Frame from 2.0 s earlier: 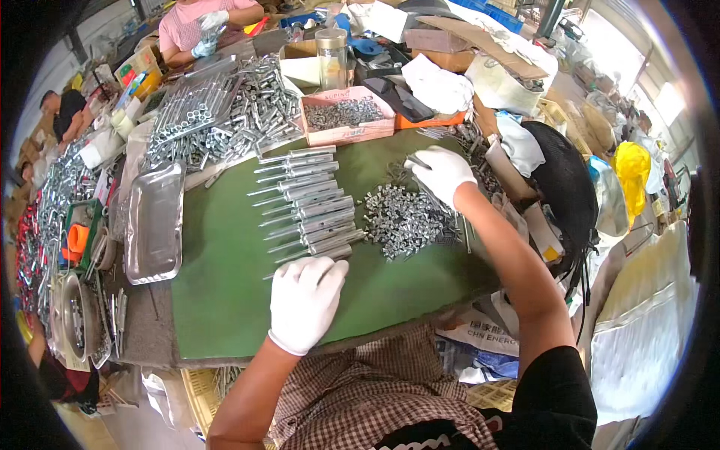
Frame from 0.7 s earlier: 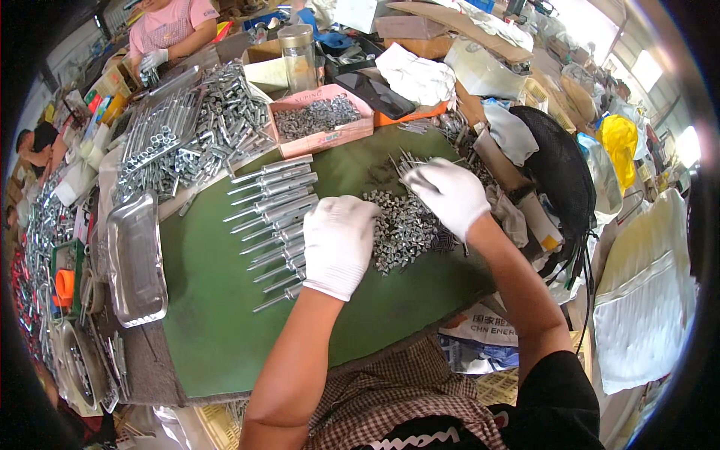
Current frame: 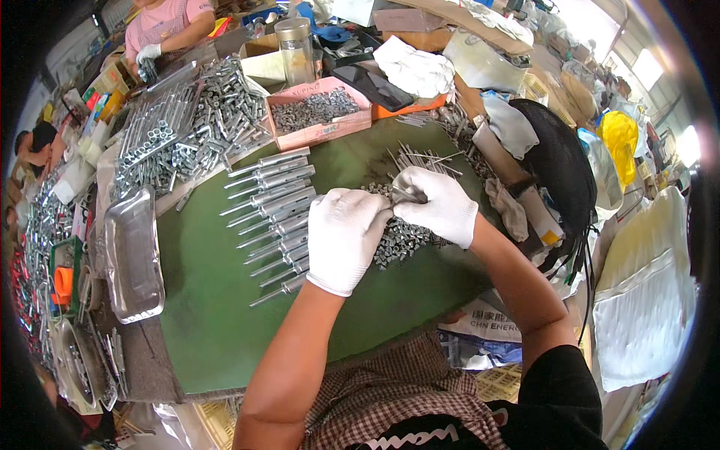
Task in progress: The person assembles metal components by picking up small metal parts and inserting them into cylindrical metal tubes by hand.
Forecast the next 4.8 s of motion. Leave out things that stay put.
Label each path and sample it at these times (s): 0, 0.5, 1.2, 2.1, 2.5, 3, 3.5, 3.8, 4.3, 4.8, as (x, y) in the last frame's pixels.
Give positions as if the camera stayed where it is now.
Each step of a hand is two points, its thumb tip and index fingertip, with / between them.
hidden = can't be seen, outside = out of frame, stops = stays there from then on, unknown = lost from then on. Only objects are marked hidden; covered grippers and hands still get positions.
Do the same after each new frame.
bunch of thin metal pins: (407, 196) (420, 219) (382, 148) (419, 210) (416, 201) (394, 154) (375, 158) (376, 168) (398, 189) (423, 175)
left hand: (385, 212)/(383, 208) (367, 222)/(376, 222) (332, 197)/(343, 189) (397, 215)/(394, 214) (386, 210)/(383, 210) (327, 189)/(335, 181) (327, 189)/(336, 180) (344, 191)/(349, 182) (381, 211)/(374, 210) (362, 210)/(360, 208)
right hand: (397, 211)/(397, 196) (415, 223)/(417, 219) (384, 154)/(389, 148) (415, 221)/(418, 199) (405, 210)/(408, 199) (394, 160)/(397, 156) (380, 170)/(381, 160) (377, 181)/(382, 169) (389, 207)/(390, 195) (417, 181)/(426, 181)

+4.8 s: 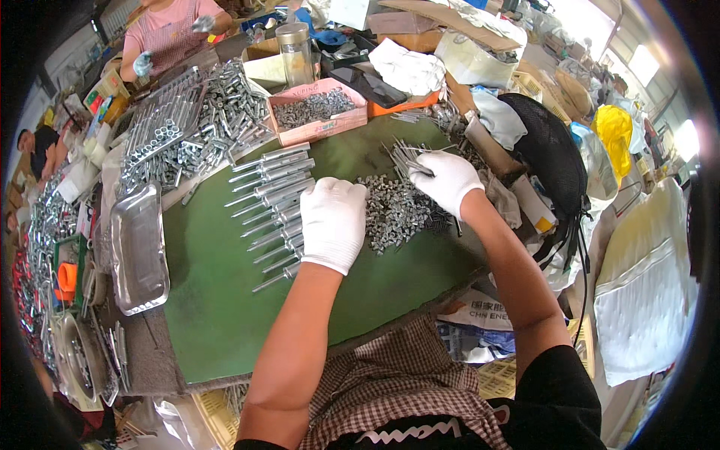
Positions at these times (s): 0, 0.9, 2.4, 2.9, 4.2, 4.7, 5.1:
bunch of thin metal pins: (419, 168) (386, 142) (409, 179) (414, 185) (424, 184) (378, 151) (388, 171)
left hand: (360, 201)/(359, 199) (325, 181)/(328, 172) (387, 184)/(379, 185) (388, 190)/(379, 190) (357, 201)/(356, 199) (337, 176)/(340, 169) (370, 191)/(365, 185)
right hand: (413, 173)/(421, 173) (387, 146)/(392, 142) (410, 189)/(415, 183) (416, 191)/(421, 186) (413, 188)/(419, 187) (377, 159)/(387, 150) (382, 187)/(383, 181)

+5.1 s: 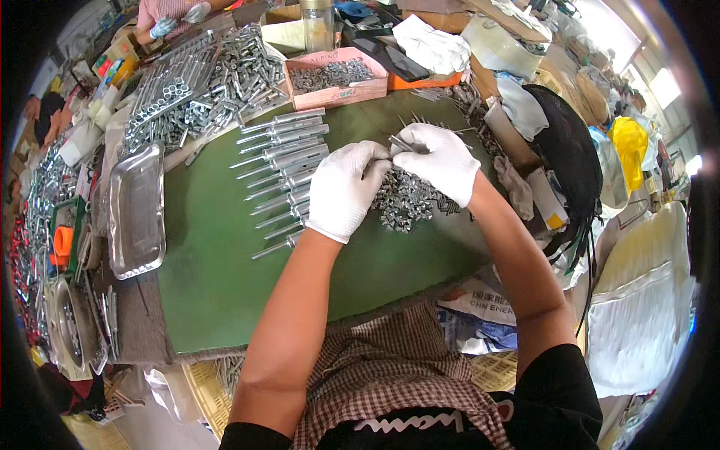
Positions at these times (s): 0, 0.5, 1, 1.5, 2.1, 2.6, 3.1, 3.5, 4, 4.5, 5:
bunch of thin metal pins: (405, 145) (423, 160) (433, 212) (455, 208) (407, 104) (375, 180) (371, 180) (356, 172) (425, 226) (413, 269) (416, 268)
silver metal tubes with rods: (295, 238) (295, 238) (295, 238) (325, 226) (322, 235) (329, 241) (329, 243) (328, 241) (331, 251) (373, 289) (370, 292)
left hand: (384, 164)/(380, 157) (391, 174)/(392, 161) (399, 208)/(397, 209) (322, 243)/(320, 226) (332, 243)/(325, 231) (339, 249)/(329, 236) (334, 246)/(329, 237) (334, 246)/(328, 237) (336, 256)/(330, 243) (361, 302)/(364, 280) (362, 299)/(378, 279)
right hand: (397, 161)/(398, 155) (412, 172)/(413, 158) (424, 220)/(426, 205) (440, 207)/(442, 205) (408, 109)/(412, 107) (372, 190)/(377, 180) (374, 185)/(377, 180) (369, 185)/(380, 180) (421, 231)/(424, 226) (398, 277)/(382, 274) (405, 275)/(403, 282)

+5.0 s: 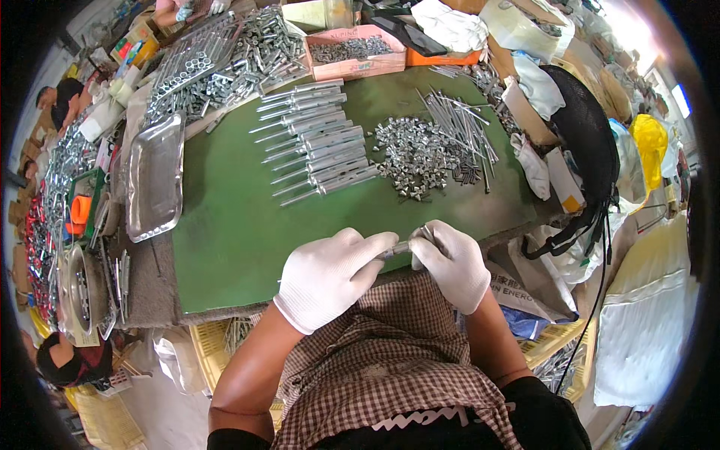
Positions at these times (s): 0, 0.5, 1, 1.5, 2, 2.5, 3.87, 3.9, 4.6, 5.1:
bunch of thin metal pins: (429, 235) (454, 209) (430, 237) (443, 227) (449, 180) (448, 223) (455, 221) (457, 221) (431, 215) (442, 225)
silver metal tubes with rods: (380, 253) (390, 246) (390, 242) (396, 241) (404, 239) (402, 241) (369, 259) (373, 259) hidden hidden
left hand: (372, 262)/(389, 241) (382, 257)/(396, 246) (385, 252)/(391, 238) (385, 251)/(391, 237) (392, 252)/(397, 238) (394, 251)/(399, 237) (397, 251)/(394, 245) (398, 250)/(392, 248) (241, 341)/(229, 321) (357, 194)/(350, 186)
right hand: (417, 241)/(415, 249) (439, 209)/(445, 206) (419, 242)/(422, 229) (420, 226)/(428, 221) (440, 187)/(453, 184) (445, 228)/(443, 217) (458, 200)/(441, 237) (461, 202)/(442, 239) (444, 180)/(422, 168) (452, 198)/(424, 197)

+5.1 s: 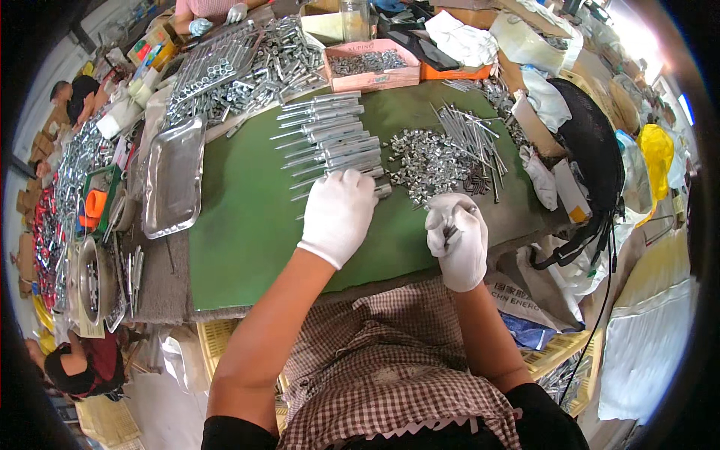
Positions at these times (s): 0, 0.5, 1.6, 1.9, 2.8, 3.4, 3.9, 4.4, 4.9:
bunch of thin metal pins: (450, 231) (437, 227) (449, 234) (438, 237) (454, 241) (440, 247) (474, 208) (469, 225) (453, 206)
silver metal tubes with rods: (360, 197) (393, 241) (407, 249) (404, 250) (406, 250) (398, 252) (407, 250) (385, 263) hidden
left hand: (369, 201)/(363, 193) (389, 259)/(386, 236) (400, 258)/(405, 245) (400, 260)/(405, 245) (400, 258)/(405, 245) (403, 260)/(409, 244) (400, 262)/(412, 242) (410, 255)/(405, 250) (280, 352)/(268, 330)
right hand: (460, 205)/(433, 204) (427, 226)/(404, 231) (437, 237)/(441, 226) (425, 242)/(430, 231) (439, 241)/(440, 235) (427, 248)/(430, 241) (480, 194)/(462, 216) (480, 204)/(453, 245) (454, 203)/(432, 197)

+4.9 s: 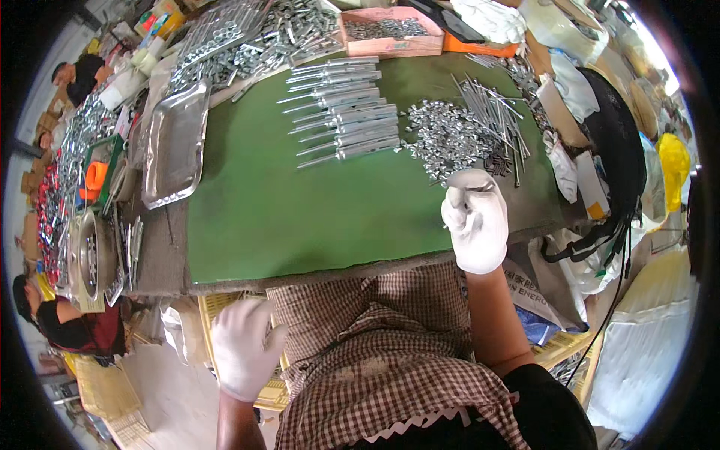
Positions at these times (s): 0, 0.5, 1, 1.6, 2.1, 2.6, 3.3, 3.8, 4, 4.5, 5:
bunch of thin metal pins: (475, 188) (466, 214) (462, 208) (447, 199) (442, 218) (443, 226) (458, 197) (455, 225) (436, 231) (476, 193) (471, 215)
silver metal tubes with rods: (359, 150) (369, 155) (412, 220) (413, 232) (407, 232) (403, 235) (410, 232) (408, 232) (404, 235) (409, 232) (386, 236)
left hand: (281, 328)/(270, 305) (368, 168)/(364, 154) (401, 236)/(409, 209) (399, 240)/(414, 227) (400, 242)/(408, 227) (399, 240)/(408, 225) (400, 240)/(408, 225) (402, 241)/(411, 228) (399, 240)/(409, 225) (404, 243)/(416, 223) (413, 235)/(408, 231)
right hand: (477, 185)/(454, 176) (477, 187)/(448, 174) (453, 204)/(428, 207) (446, 202)/(446, 195) (431, 221)/(428, 217) (429, 223)/(428, 218) (458, 198)/(450, 183) (443, 227)/(441, 217) (433, 235)/(434, 224) (472, 182)/(457, 196) (471, 194)/(452, 232)

